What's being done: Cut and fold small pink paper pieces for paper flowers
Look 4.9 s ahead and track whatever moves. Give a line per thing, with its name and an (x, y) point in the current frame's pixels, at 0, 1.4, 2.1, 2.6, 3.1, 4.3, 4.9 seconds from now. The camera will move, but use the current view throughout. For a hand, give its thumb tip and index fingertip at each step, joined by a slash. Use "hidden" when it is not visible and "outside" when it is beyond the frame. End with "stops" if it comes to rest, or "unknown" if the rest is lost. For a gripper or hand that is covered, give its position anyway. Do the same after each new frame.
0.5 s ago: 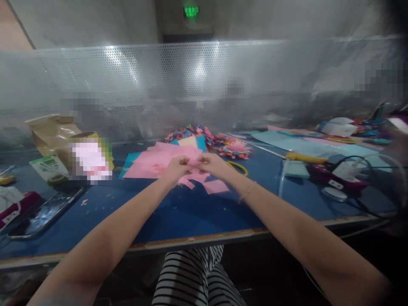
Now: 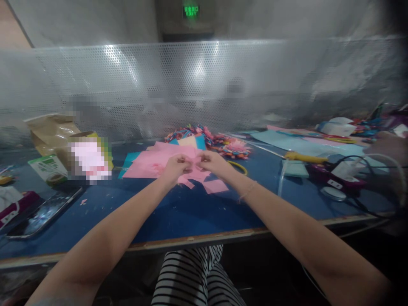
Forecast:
right hand: (197, 165)/(195, 159) (195, 161)/(196, 159) (197, 162)/(198, 165) (202, 157)/(202, 159) (197, 157)/(199, 161) (196, 164)/(197, 161) (194, 164)/(200, 163)

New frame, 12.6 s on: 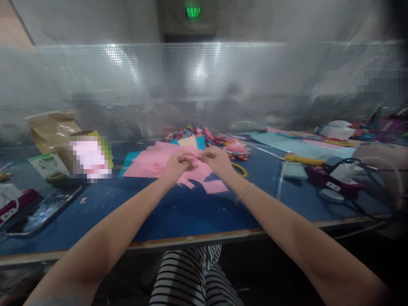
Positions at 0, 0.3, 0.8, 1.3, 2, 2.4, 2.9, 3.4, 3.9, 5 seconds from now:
left hand: (195, 162)/(194, 156) (191, 157)/(192, 151) (193, 158)/(189, 148) (195, 159)/(192, 149) (195, 161)/(194, 151) (197, 159)/(197, 155) (198, 157)/(198, 154) (197, 158)/(198, 157) (196, 157)/(197, 158) (195, 159)/(197, 161)

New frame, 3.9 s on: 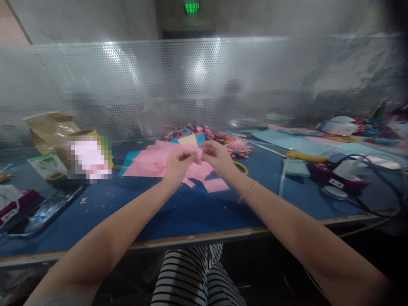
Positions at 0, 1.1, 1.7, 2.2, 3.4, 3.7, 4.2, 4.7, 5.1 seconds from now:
left hand: (196, 155)/(198, 157) (196, 158)/(198, 159) (196, 158)/(199, 160) (195, 158)/(196, 158) (194, 153)/(194, 157) (194, 157)/(189, 153) (196, 157)/(192, 155) stops
right hand: (200, 156)/(200, 147) (199, 156)/(199, 151) (199, 156)/(198, 151) (195, 156)/(195, 154) (198, 155)/(197, 152) (204, 155)/(196, 151) (200, 155)/(197, 154) (199, 156)/(198, 155) (195, 161)/(195, 158)

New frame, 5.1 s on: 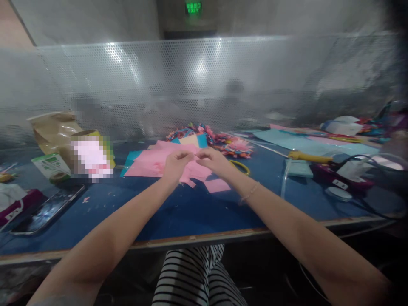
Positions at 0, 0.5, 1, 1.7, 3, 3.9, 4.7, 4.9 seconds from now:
left hand: (193, 155)/(194, 155) (195, 155)/(194, 155) (197, 159)/(195, 155) (195, 159)/(194, 163) (194, 155)/(194, 157) (198, 163)/(198, 162) (196, 160)/(195, 160) (195, 160)/(195, 161)

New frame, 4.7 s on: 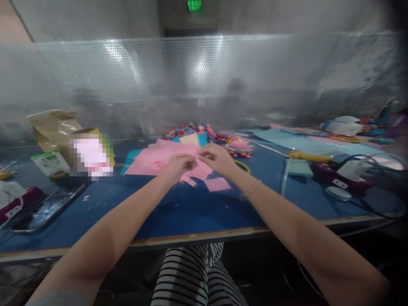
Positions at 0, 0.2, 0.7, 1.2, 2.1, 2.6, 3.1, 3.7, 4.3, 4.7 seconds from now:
right hand: (200, 157)/(198, 156) (199, 160)/(197, 157) (201, 155)/(200, 159) (202, 154)/(201, 157) (205, 147)/(200, 151) (200, 156)/(200, 159) (201, 156)/(202, 159) (201, 149)/(201, 157) (202, 159)/(199, 158) (200, 159)/(197, 152)

